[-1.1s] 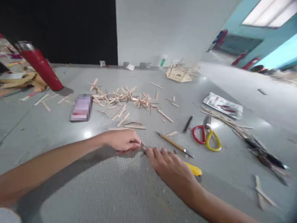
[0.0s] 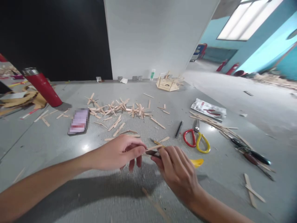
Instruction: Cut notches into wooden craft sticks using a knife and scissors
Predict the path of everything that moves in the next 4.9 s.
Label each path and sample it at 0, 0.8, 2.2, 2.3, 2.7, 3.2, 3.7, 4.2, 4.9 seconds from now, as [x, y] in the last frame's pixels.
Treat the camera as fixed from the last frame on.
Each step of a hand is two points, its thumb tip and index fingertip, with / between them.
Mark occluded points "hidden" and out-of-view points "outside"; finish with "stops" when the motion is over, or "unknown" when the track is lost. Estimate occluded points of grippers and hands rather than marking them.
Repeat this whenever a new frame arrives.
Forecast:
wooden craft stick: [152, 149] [156, 150] [161, 166] [162, 165] [160, 168] [154, 174] [152, 178] [151, 175] [155, 146]
yellow utility knife: [179, 160] [179, 160] [178, 170] [178, 170] [177, 168] [180, 169] [178, 180] [176, 181] [164, 155]
left hand: [150, 149]/[149, 159] [150, 153]/[148, 146] [164, 184]/[156, 177] [166, 186]/[154, 183] [164, 184]/[156, 174] [163, 163]/[157, 178] [163, 171]/[159, 177] [160, 165]/[158, 176] [156, 149]/[150, 160]
right hand: [152, 155]/[156, 154] [157, 154]/[159, 160] [163, 155]/[159, 162] [163, 156]/[159, 163] [162, 155]/[162, 164] [162, 157]/[165, 167] [161, 155]/[164, 168] [161, 154]/[163, 169] [156, 152]/[154, 151]

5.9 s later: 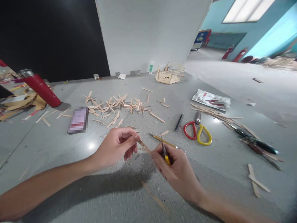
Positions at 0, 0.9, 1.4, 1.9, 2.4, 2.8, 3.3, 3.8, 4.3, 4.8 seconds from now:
wooden craft stick: [144, 146] [139, 133] [137, 133] [142, 137] [144, 151] [142, 157] stops
yellow utility knife: [166, 156] [163, 147] [164, 154] [162, 158] [169, 159] [170, 165] [169, 165] [170, 165] [171, 167] [171, 167]
left hand: [144, 134]/[139, 145] [137, 136]/[137, 142] [137, 141]/[140, 147] [140, 144]/[142, 151] [140, 151]/[136, 160] [138, 157]/[130, 163] stops
right hand: [150, 149]/[156, 163] [160, 148]/[153, 139] [163, 159]/[155, 145] [158, 158]/[150, 148] [164, 155]/[158, 156] [163, 163]/[155, 163] [164, 164]/[154, 164] stops

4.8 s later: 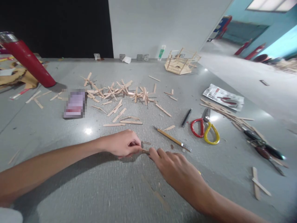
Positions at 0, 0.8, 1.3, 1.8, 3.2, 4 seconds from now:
wooden craft stick: [144, 151] [144, 151] [144, 150] [147, 150] [163, 169] [155, 171]
yellow utility knife: [174, 163] [177, 166] [175, 162] [178, 167] [197, 169] [186, 175]
left hand: [140, 150]/[131, 156] [141, 151]/[132, 157] [142, 151]/[131, 156] [144, 151]/[135, 157] [155, 169]/[172, 163] [152, 174]/[169, 165]
right hand: [164, 158]/[153, 157] [163, 159]/[155, 160] [164, 157]/[154, 155] [167, 157]/[160, 163] [175, 158]/[170, 161] [169, 156]/[165, 162]

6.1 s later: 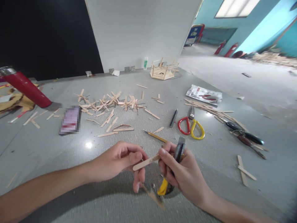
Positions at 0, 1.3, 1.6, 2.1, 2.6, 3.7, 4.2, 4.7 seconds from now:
wooden craft stick: [146, 163] [125, 130] [127, 130] [129, 130] [129, 130] [136, 147] [137, 151] [137, 150]
yellow utility knife: [172, 168] [148, 156] [148, 156] [148, 159] [147, 158] [162, 153] [163, 157] [163, 156]
left hand: [147, 152]/[148, 169] [133, 134]/[129, 134] [133, 135]/[131, 134] [133, 135]/[131, 134] [134, 136]/[132, 134] [137, 146]/[139, 148] [136, 150]/[131, 155] [136, 149]/[132, 155]
right hand: [158, 146]/[162, 160] [139, 138]/[140, 136] [140, 139]/[141, 134] [139, 140]/[140, 137] [140, 143]/[143, 140] [149, 149]/[142, 148] [150, 152]/[146, 150] [149, 152]/[149, 157]

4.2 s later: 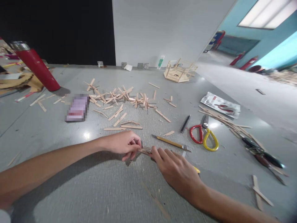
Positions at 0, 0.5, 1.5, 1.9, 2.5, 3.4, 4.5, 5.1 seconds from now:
wooden craft stick: [145, 151] [145, 150] [143, 130] [144, 131] [146, 129] [142, 137] [145, 134] [144, 137]
yellow utility knife: [175, 163] [176, 162] [206, 145] [200, 147] stops
slim gold craft knife: [171, 142] [171, 142] [171, 142] [172, 138] [158, 154] [155, 155] [155, 150] [155, 150]
left hand: [144, 150]/[138, 155] [144, 148]/[139, 154] [144, 136]/[139, 141] [146, 140]/[141, 143] [144, 136]/[139, 146] [140, 139]/[139, 147] [140, 140]/[136, 149] [144, 137]/[138, 149]
right hand: [158, 154]/[153, 152] [156, 154]/[155, 159] [184, 132]/[182, 130] [171, 140]/[169, 146] [156, 153]/[148, 142] [149, 146]/[140, 143] [148, 145]/[140, 149] [150, 145]/[144, 150]

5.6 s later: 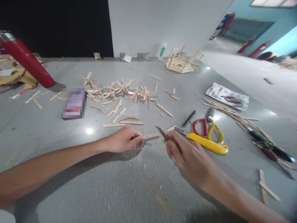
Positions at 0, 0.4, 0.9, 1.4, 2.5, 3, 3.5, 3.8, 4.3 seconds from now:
wooden craft stick: [148, 137] [148, 138] [148, 139] [149, 139] [149, 130] [156, 138] [157, 139] [157, 133] [172, 127]
slim gold craft knife: [170, 141] [162, 145] [160, 145] [160, 145] [186, 189] [173, 187] [178, 176] [181, 170] [206, 164]
left hand: [144, 138]/[140, 149] [145, 139]/[137, 148] [146, 140]/[136, 149] [145, 139]/[137, 149] [145, 152]/[143, 155] [138, 157]/[142, 155] [133, 159]/[147, 161] [144, 143]/[147, 156] [157, 139]/[153, 161]
right hand: [168, 142]/[168, 151] [177, 150]/[160, 139] [168, 147]/[157, 138] [172, 150]/[158, 142] [176, 187]/[163, 156] [168, 196]/[158, 161] unknown

